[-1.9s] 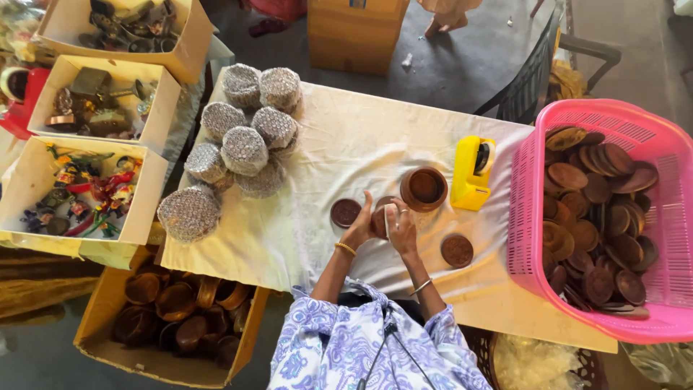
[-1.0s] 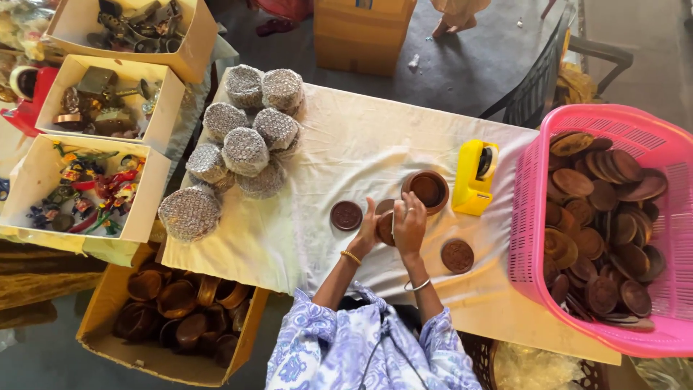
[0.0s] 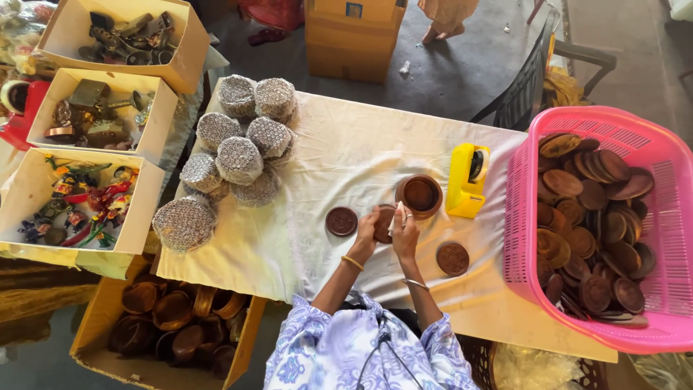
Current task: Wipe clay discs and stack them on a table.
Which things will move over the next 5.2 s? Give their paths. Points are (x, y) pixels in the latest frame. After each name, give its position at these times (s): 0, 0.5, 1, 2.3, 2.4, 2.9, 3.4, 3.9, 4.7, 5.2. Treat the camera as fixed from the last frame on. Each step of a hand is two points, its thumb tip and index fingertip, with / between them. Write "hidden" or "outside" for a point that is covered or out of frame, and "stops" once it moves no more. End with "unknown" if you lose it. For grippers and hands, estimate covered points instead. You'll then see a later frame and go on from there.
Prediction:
round brown carved disc: (384, 224) (378, 235) (378, 208) (386, 248) (384, 240) (383, 206) (389, 224) (388, 231) (381, 221) (377, 220)
small white wiping cloth: (397, 217) (388, 217) (385, 216) (384, 221) (389, 219) (396, 214) (402, 217) (394, 220) hidden hidden
left hand: (379, 206)/(390, 215) (374, 202)/(386, 211) (359, 199)/(373, 199) (386, 236)/(380, 246) (383, 226)/(386, 234) (376, 203)/(383, 206) (385, 212)/(387, 228) (379, 217)/(390, 237) (377, 208)/(391, 210) (362, 200)/(384, 200)
right hand: (398, 209)/(397, 204) (396, 213)/(391, 219) (378, 218)/(397, 199) (389, 221)/(378, 220) (392, 219)/(384, 212) (392, 219)/(404, 200) (406, 210)/(394, 208) (401, 221)/(386, 216) (394, 216)/(401, 200) (374, 219)/(377, 198)

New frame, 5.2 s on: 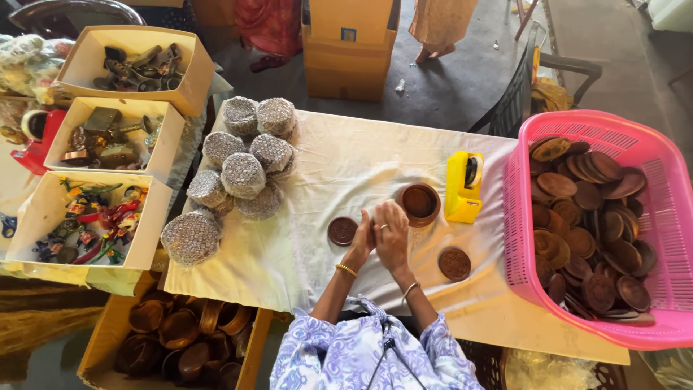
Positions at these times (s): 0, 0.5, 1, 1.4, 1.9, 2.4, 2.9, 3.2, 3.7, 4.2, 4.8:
round brown carved disc: (378, 227) (376, 218) (379, 228) (387, 224) (374, 225) (375, 227) (373, 226) (371, 223) (368, 229) (392, 225) (400, 226)
small white wiping cloth: hidden hidden (392, 221) (390, 220) (386, 219) (382, 217) (383, 219) (373, 224) (368, 229) (388, 245) (406, 247)
left hand: (362, 208)/(384, 208) (354, 208)/(382, 207) (377, 215)/(381, 215) (359, 208)/(387, 208) (366, 211)/(387, 208) (368, 212)/(388, 212) (365, 211)/(385, 212) (354, 210)/(375, 206) (356, 214)/(377, 217) (385, 224)/(386, 226) (389, 229)/(389, 228)
right hand: (374, 226)/(376, 204) (378, 224)/(381, 205) (391, 220)/(388, 209) (367, 227)/(366, 211) (376, 219)/(376, 204) (380, 219)/(379, 207) (379, 224)/(380, 210) (370, 236)/(367, 222) (365, 238)/(369, 219) (387, 246)/(385, 240) (406, 237)/(401, 241)

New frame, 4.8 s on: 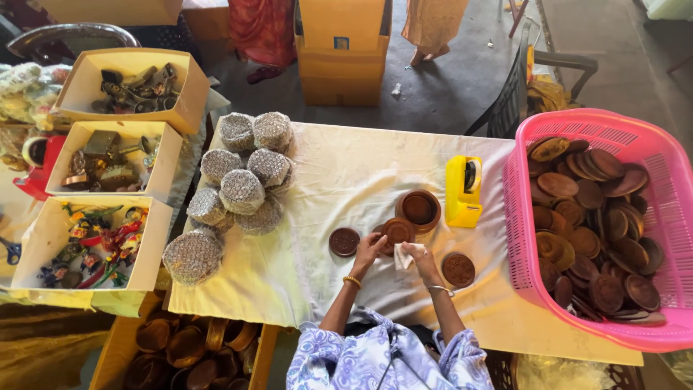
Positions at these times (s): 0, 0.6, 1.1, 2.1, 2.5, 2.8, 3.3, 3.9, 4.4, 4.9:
round brown carved disc: (397, 233) (391, 244) (390, 239) (385, 242) (385, 232) (384, 232) (381, 228) (375, 230) stops
small white wiping cloth: (404, 255) (420, 234) (426, 237) (386, 226) (397, 223) (395, 221) (385, 228) (376, 227) (377, 237) (379, 234)
left hand: (386, 237)/(387, 236) (378, 236)/(383, 235) (396, 256)/(390, 224) (376, 225)/(380, 223) (379, 227)/(382, 226) (376, 226)/(380, 224) (369, 225)/(374, 227) (368, 224)/(375, 223) (359, 221)/(370, 222) (359, 220)/(367, 224)
right hand: (403, 244)/(399, 249) (425, 225)/(422, 229) (436, 231)/(433, 228) (384, 240)/(384, 221) (396, 230)/(392, 216) (394, 226)/(392, 214) (378, 234)/(378, 224) (378, 237)/(371, 227) (372, 244)/(370, 236) (379, 247)/(374, 241)

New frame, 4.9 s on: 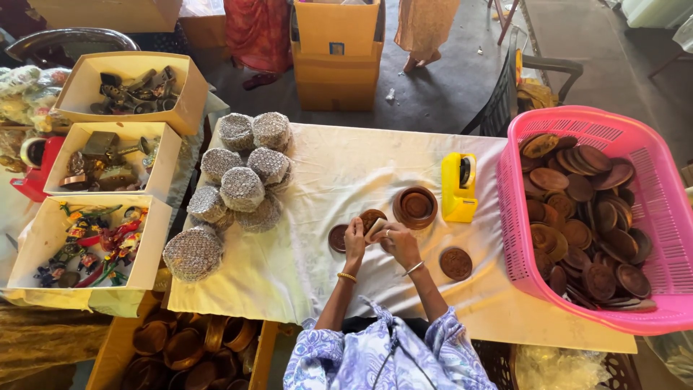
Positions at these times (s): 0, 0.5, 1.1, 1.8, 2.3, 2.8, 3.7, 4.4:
small white wiping cloth: (377, 229) (378, 228) (387, 226) (381, 233) (392, 230) (387, 220) (376, 237) (374, 236)
right hand: (377, 242)/(372, 235) (376, 241)/(375, 235) (385, 229)/(383, 221) (376, 235)/(375, 228) (386, 234)/(384, 225) (383, 235)/(376, 229) (370, 249)/(364, 244) (366, 249)/(363, 241)

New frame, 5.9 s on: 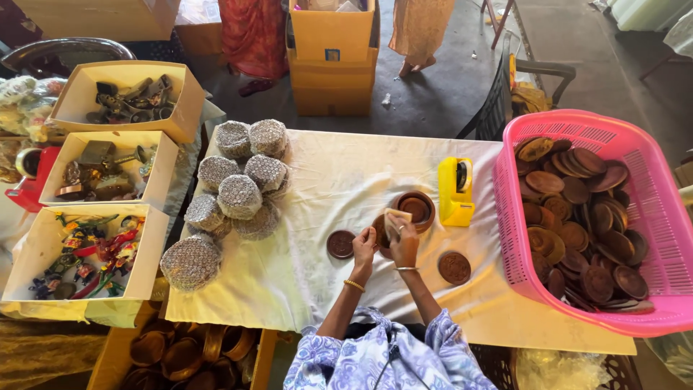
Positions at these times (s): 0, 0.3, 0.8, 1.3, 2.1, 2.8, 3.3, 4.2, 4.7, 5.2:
round brown carved disc: (382, 231) (383, 233) (385, 226) (390, 236) (384, 234) (384, 242) (378, 232) (394, 241) (378, 224) (389, 231)
small white wiping cloth: (395, 221) (394, 222) (386, 228) (413, 224) (399, 221) (392, 225) (396, 222) (394, 218) (400, 215) (402, 212)
left hand: (372, 227)/(381, 228) (374, 227)/(380, 225) (373, 226)/(378, 223) (379, 231)/(381, 228) (381, 235)/(382, 225) (388, 239)/(386, 231) (376, 231)/(371, 225) (387, 228)/(394, 230) (363, 224)/(375, 224) (383, 223)/(389, 227)
right hand: (390, 226)/(392, 214) (386, 227)/(388, 217) (381, 236)/(385, 225) (410, 224)/(414, 223) (392, 229)/(390, 215) (394, 233)/(390, 218) (395, 231)/(395, 213) (398, 222)/(390, 216) (406, 222)/(402, 208) (408, 217)/(399, 205)

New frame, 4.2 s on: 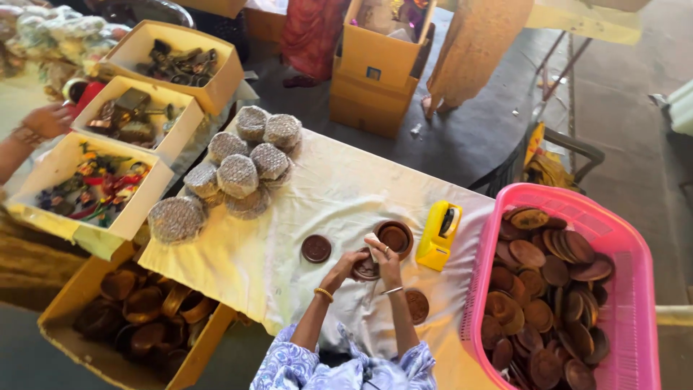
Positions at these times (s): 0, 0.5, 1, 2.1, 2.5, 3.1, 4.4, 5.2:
round brown carved disc: (366, 263) (357, 243) (365, 253) (354, 256) (353, 246) (355, 258) (357, 239) (349, 251)
small white wiping cloth: (374, 242) (374, 241) (381, 239) (358, 243) (364, 245) (359, 247) (370, 237) (351, 241)
left hand: (363, 249)/(370, 253) (343, 238)/(355, 241) (361, 243)/(367, 248) (352, 244)/(359, 249) (349, 236)/(356, 241) (355, 246)/(362, 249) (352, 231)/(359, 238) (344, 237)/(348, 248)
right hand: (376, 247)/(370, 238) (377, 250)/(379, 234) (384, 245)/(380, 231) (363, 242)/(355, 233) (359, 245)/(376, 233) (364, 244)/(351, 237) (369, 233)/(378, 221) (355, 233)/(345, 228)

